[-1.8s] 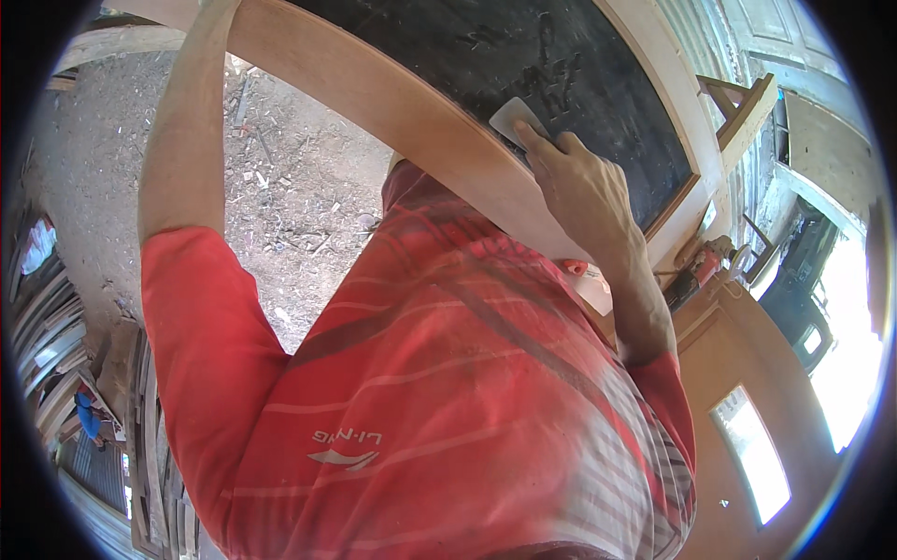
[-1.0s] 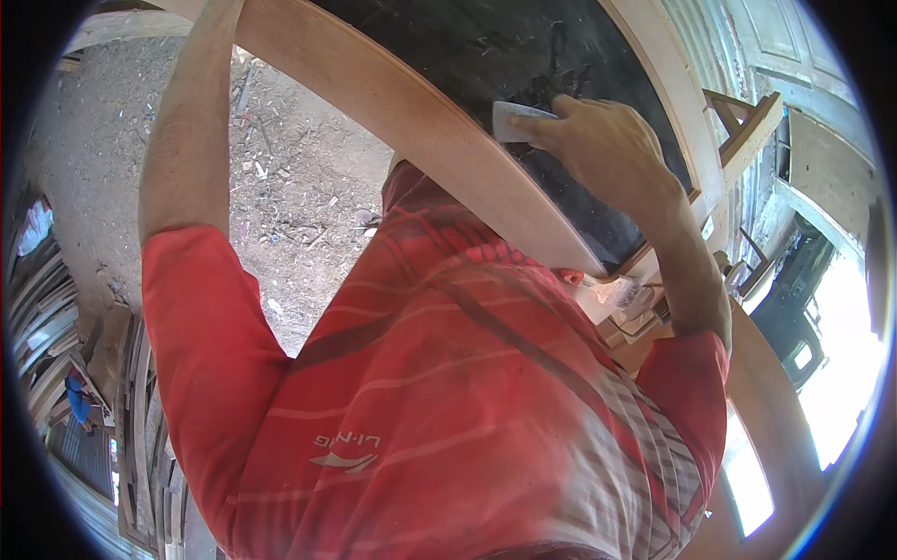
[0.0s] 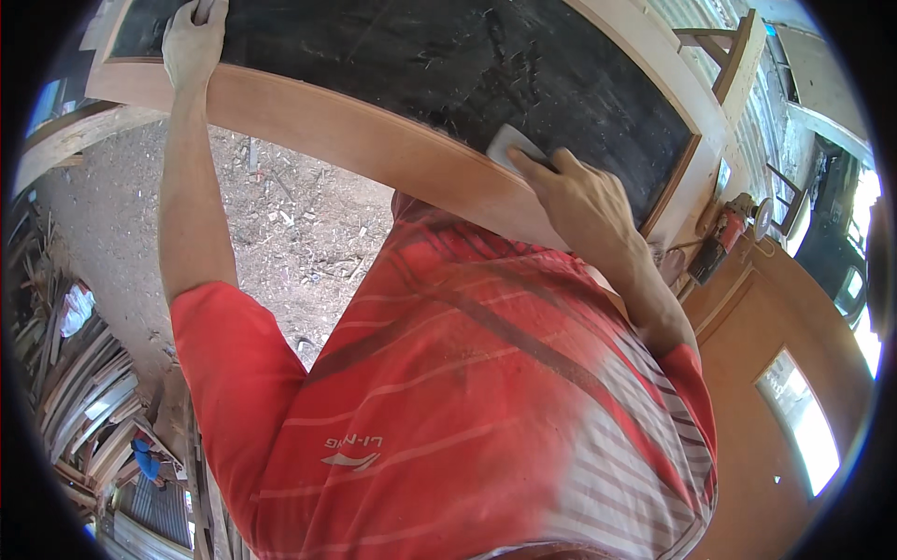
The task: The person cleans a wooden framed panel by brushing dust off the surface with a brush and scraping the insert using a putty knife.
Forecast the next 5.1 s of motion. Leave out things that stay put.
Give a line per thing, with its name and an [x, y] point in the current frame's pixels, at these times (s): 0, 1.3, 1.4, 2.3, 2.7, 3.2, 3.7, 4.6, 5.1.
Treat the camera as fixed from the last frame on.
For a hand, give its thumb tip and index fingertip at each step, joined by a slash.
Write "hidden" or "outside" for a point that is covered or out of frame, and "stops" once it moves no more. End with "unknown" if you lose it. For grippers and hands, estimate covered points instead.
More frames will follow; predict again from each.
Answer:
putty knife with wooden handle: [520, 153] [561, 143] [556, 116] [523, 144] [521, 144] [527, 146] [564, 168] [546, 82] [548, 92]
right hand: [551, 189]/[528, 164] [567, 169]/[560, 139] [564, 151]/[556, 121] [530, 173]/[518, 141] [537, 178]/[522, 145] [542, 183]/[529, 147] [574, 198]/[566, 165] [554, 115]/[547, 88] [557, 113]/[549, 97]

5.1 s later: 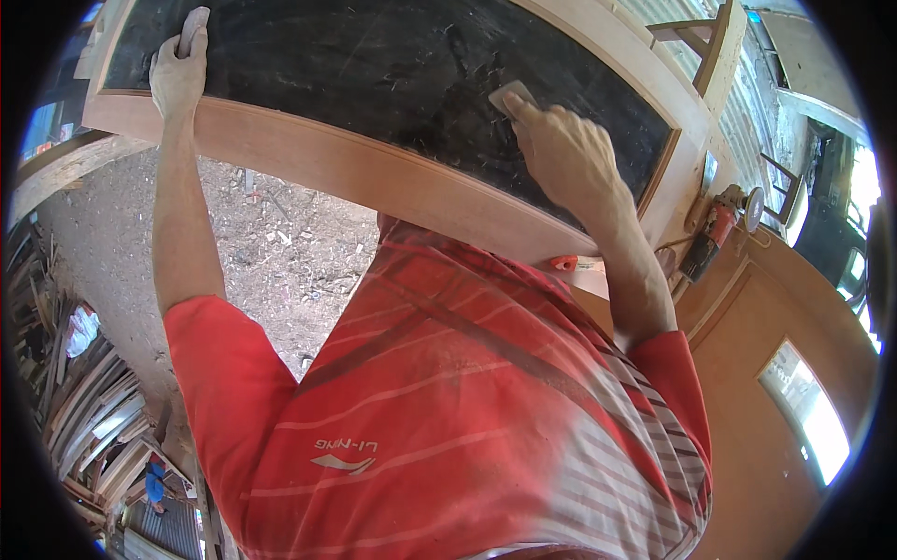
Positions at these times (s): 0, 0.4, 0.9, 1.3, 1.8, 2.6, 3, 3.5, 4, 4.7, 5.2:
putty knife with wooden handle: [516, 102] [520, 110] [522, 101] [520, 83] [571, 156] [624, 156] [612, 150] [593, 148] [567, 131] [594, 130] [573, 129]
right hand: [525, 122]/[518, 107] [522, 126]/[519, 107] [528, 118]/[524, 104] [531, 109]/[523, 89] [578, 191]/[596, 150] [621, 176]/[624, 161] [611, 171]/[617, 155] [593, 173]/[575, 164] [558, 167]/[535, 163] [585, 165]/[562, 153] [578, 165]/[561, 151]

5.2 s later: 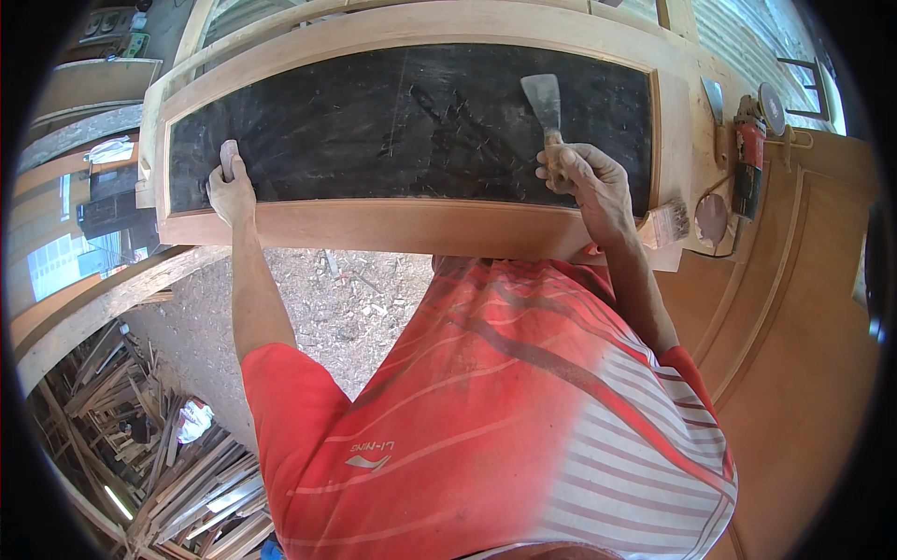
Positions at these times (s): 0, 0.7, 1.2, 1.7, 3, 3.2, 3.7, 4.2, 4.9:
putty knife with wooden handle: [548, 122] [609, 118] [585, 128] [583, 123] [572, 122] [571, 124] [594, 115] [599, 114] [567, 153]
right hand: [566, 151]/[550, 146] [608, 146]/[596, 131] [589, 158]/[574, 136] [582, 153]/[567, 144] [570, 156]/[556, 151] [569, 157]/[556, 151] [575, 156]/[562, 146] [579, 159]/[567, 146] [594, 199]/[586, 167]

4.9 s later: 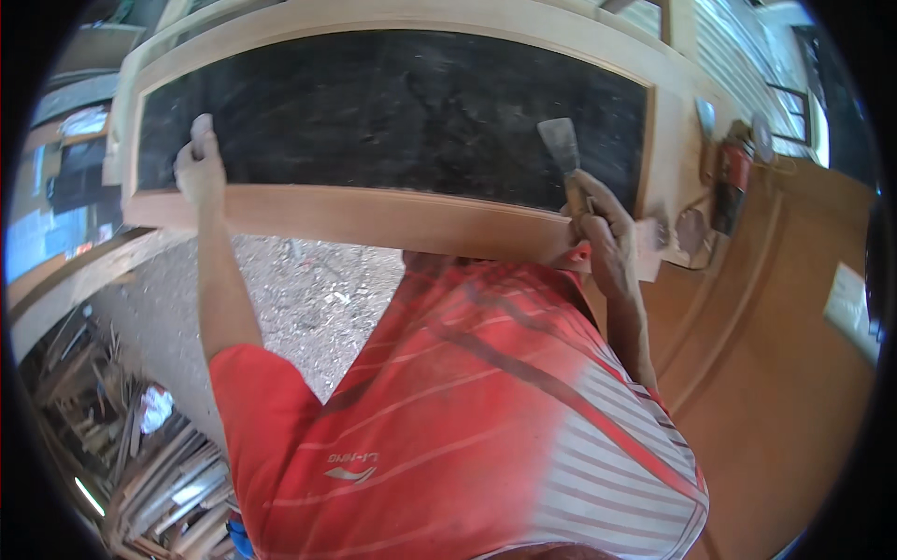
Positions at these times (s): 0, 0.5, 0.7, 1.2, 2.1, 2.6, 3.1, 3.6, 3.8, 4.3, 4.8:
putty knife with wooden handle: [566, 160] [580, 170] [581, 159] [576, 148] [596, 149] [585, 123] [585, 126] [576, 112] [580, 130] [583, 120] [571, 107]
right hand: [588, 209]/[582, 176] [589, 209]/[589, 180] [594, 197]/[591, 169] [596, 188]/[591, 162] [609, 175]/[603, 152] [602, 150]/[595, 127] [604, 152]/[597, 129] [599, 146]/[592, 122] [601, 156]/[590, 131] [605, 142]/[594, 120] [598, 144]/[587, 123]

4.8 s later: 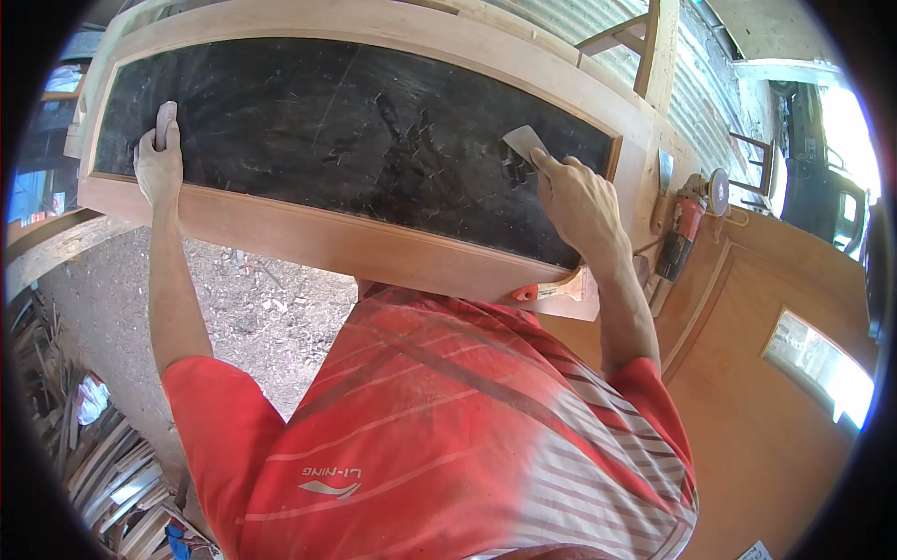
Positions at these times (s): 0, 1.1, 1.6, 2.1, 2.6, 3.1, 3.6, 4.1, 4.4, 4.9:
putty knife with wooden handle: [528, 146] [529, 231] [529, 231] [535, 238] [535, 238] [528, 230] [529, 219] [500, 228] [491, 223] [457, 193]
right hand: [551, 184]/[542, 162] [554, 271]/[536, 241] [559, 273]/[538, 242] [561, 272]/[542, 242] [556, 269]/[543, 240] [550, 259]/[533, 228] [552, 248]/[537, 221] [527, 263]/[507, 231] [518, 286]/[506, 232] [491, 233]/[472, 201]

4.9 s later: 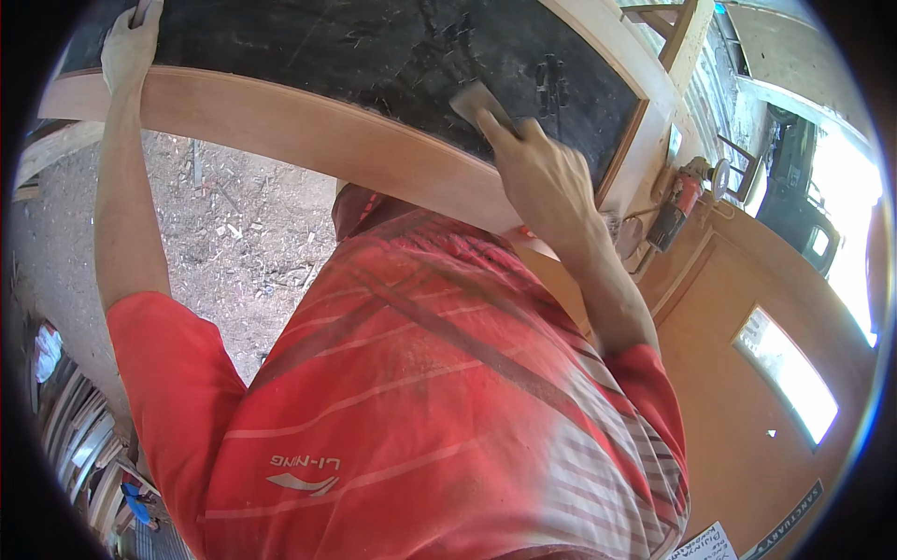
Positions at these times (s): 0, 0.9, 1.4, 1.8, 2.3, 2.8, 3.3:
putty knife with wooden handle: [482, 109] [462, 106] [512, 84] [509, 88] [487, 53] [491, 54] [561, 53]
right hand: [512, 159]/[496, 121] [502, 154]/[483, 117] [533, 122]/[521, 97] [528, 114]/[514, 89] [516, 91]/[503, 72] [522, 88]/[507, 70] [570, 94]/[568, 66]

